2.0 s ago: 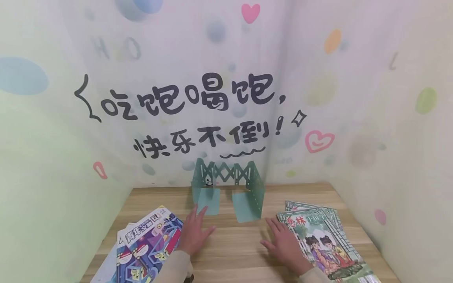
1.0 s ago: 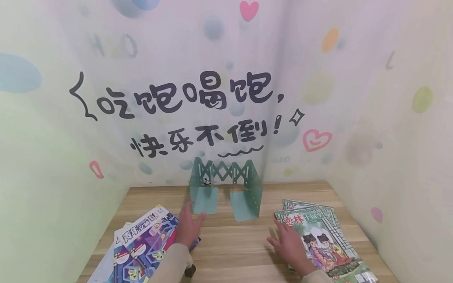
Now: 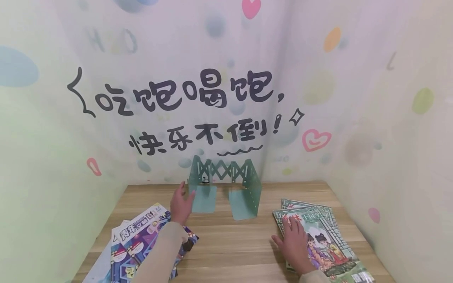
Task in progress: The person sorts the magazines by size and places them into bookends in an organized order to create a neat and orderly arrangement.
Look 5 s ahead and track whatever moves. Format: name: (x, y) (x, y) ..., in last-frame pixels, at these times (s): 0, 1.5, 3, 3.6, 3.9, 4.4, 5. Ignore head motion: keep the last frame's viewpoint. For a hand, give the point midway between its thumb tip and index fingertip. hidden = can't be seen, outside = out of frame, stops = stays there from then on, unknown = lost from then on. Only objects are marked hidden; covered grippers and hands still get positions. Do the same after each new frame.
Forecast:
right hand: (277, 227) (286, 230) (287, 234) (287, 228) (289, 224) (292, 221) (292, 218)

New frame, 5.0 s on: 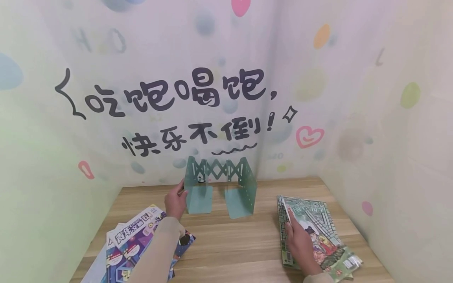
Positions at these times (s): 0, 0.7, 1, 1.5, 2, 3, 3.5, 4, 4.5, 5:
green illustrated magazines held together: (316, 238) (311, 238) (306, 236) (299, 234) (290, 225) (282, 217) (277, 216) (270, 218) (263, 222) (261, 222)
right hand: (287, 215) (286, 215) (287, 216) (286, 216) (285, 217) (285, 219) (283, 221) (276, 226) (272, 226) (270, 223)

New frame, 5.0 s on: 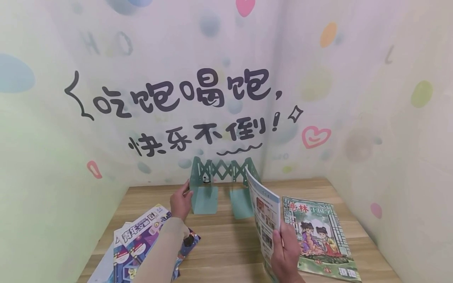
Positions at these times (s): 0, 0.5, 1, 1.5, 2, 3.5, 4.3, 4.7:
green illustrated magazines held together: (265, 222) (257, 218) (256, 215) (257, 209) (256, 200) (250, 192) (246, 190) (243, 187)
right hand: (275, 224) (272, 222) (270, 220) (271, 213) (269, 205) (260, 197) (255, 195) (251, 194)

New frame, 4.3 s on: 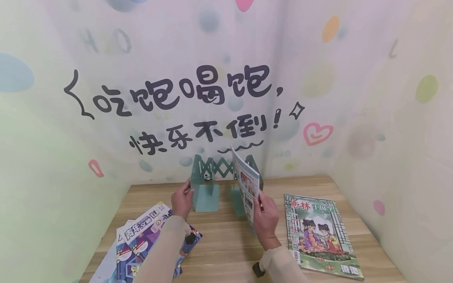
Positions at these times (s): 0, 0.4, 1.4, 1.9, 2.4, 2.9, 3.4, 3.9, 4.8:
green illustrated magazines held together: (247, 188) (244, 185) (238, 180) (238, 179) (237, 180) (235, 181) (234, 182) (235, 184) (236, 186)
right hand: (256, 193) (252, 192) (246, 192) (242, 194) (240, 197) (238, 200) (238, 201) (240, 206) (252, 217)

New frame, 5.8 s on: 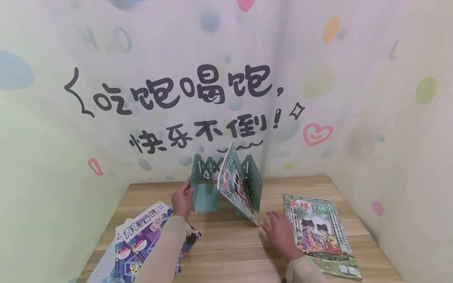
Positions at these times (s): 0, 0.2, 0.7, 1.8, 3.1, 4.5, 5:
right hand: (264, 217) (266, 217) (274, 220) (279, 220) (287, 221) (293, 217) (295, 215)

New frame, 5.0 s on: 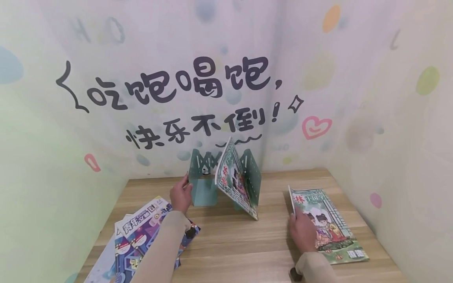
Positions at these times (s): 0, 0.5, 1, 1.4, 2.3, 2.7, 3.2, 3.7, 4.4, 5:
green illustrated magazine: (323, 225) (323, 223) (320, 223) (318, 223) (304, 219) (298, 213) (294, 208) (293, 207) (292, 206) (289, 206)

